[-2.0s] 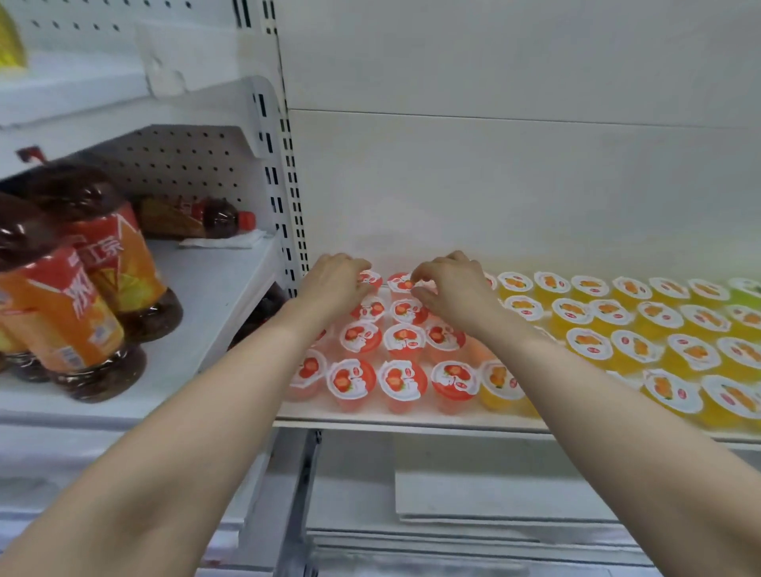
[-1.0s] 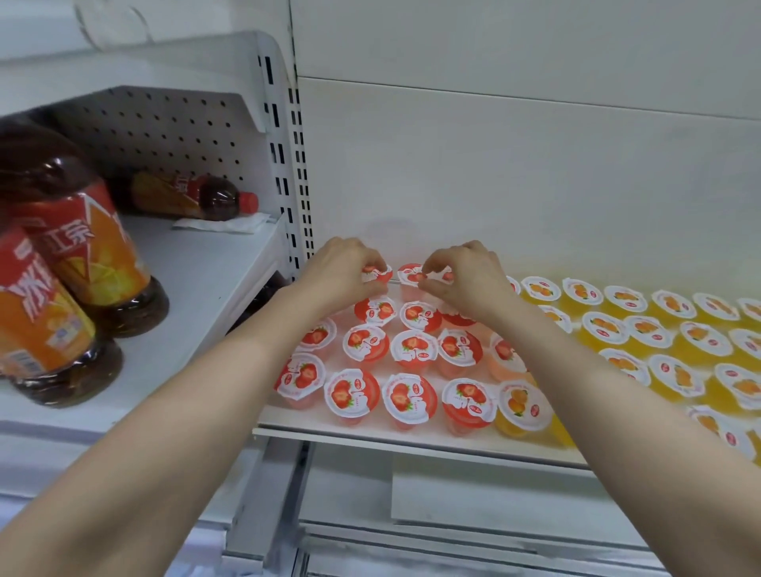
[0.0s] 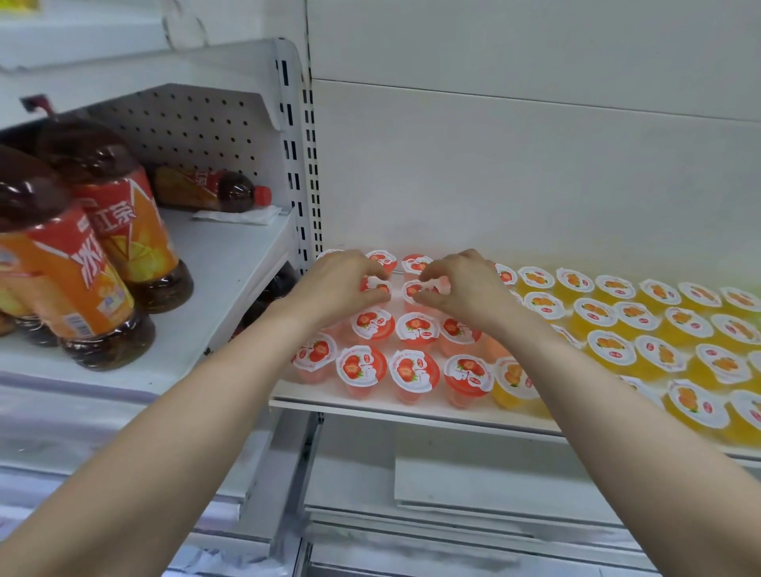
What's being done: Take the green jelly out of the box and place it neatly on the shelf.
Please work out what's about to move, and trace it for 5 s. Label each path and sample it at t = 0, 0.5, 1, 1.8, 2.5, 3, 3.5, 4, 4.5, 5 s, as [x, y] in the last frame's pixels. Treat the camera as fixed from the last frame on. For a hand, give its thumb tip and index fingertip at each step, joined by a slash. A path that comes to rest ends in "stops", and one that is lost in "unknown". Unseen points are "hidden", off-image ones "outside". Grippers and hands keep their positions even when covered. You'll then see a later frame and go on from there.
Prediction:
left hand: [390, 294]/[388, 277] [387, 332]/[384, 308] [416, 330]/[417, 320] [442, 397]/[424, 359] [411, 403]/[403, 342] [330, 378]/[317, 348] [318, 334]/[324, 318] [333, 302]/[326, 308] [345, 259]/[335, 241] [351, 262]/[340, 241]
right hand: [412, 289]/[421, 279] [405, 332]/[418, 317] [455, 332]/[468, 316] [454, 398]/[467, 368] [454, 393]/[466, 353] [355, 395]/[365, 356] [367, 330]/[381, 318] [353, 330]/[369, 317] [370, 291]/[382, 276] [370, 293]/[382, 283]

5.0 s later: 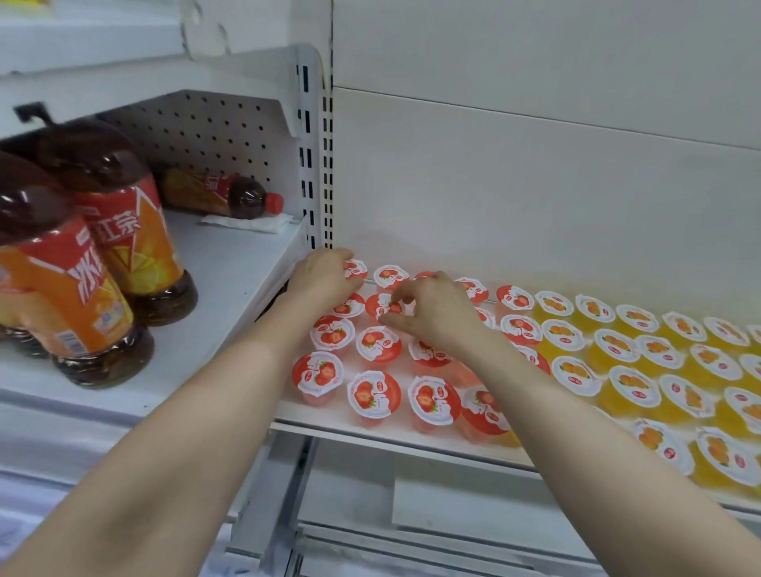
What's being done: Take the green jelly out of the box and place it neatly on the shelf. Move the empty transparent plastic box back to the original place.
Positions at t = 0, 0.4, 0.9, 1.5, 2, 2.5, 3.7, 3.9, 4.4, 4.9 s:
left hand: [361, 276]/[351, 253] [364, 306]/[361, 285] [360, 302]/[357, 283] [407, 355]/[404, 315] outside/[349, 497] unknown
right hand: [380, 312]/[393, 301] [382, 311]/[388, 304] [386, 313]/[390, 302] [456, 364]/[460, 322] outside/[478, 502] outside outside outside unknown

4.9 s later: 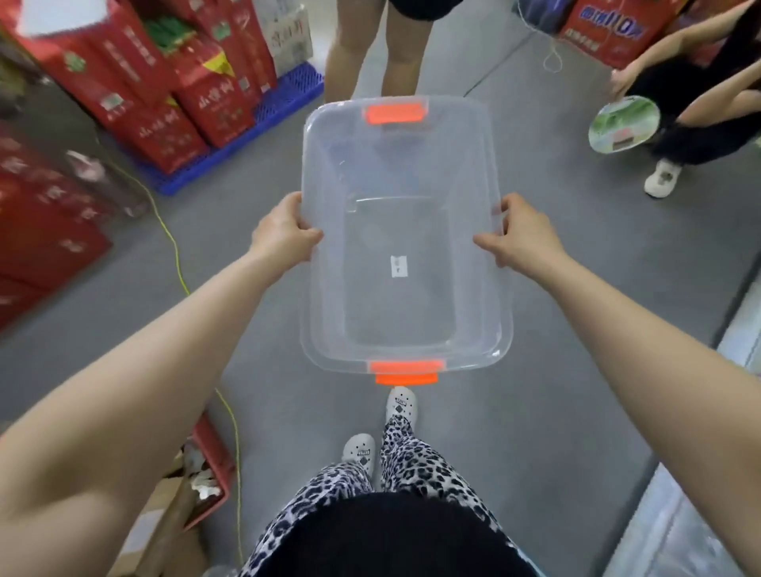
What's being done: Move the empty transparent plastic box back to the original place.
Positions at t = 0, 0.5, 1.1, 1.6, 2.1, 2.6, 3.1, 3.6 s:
transparent plastic box with orange latches: [404, 238] [280, 154] [212, 43] outside outside outside outside outside
left hand: [316, 232]/[316, 203] [192, 151]/[184, 132] [119, 8]/outside outside outside outside outside outside
right hand: [478, 236]/[496, 216] [326, 114]/[338, 99] outside outside outside outside outside outside

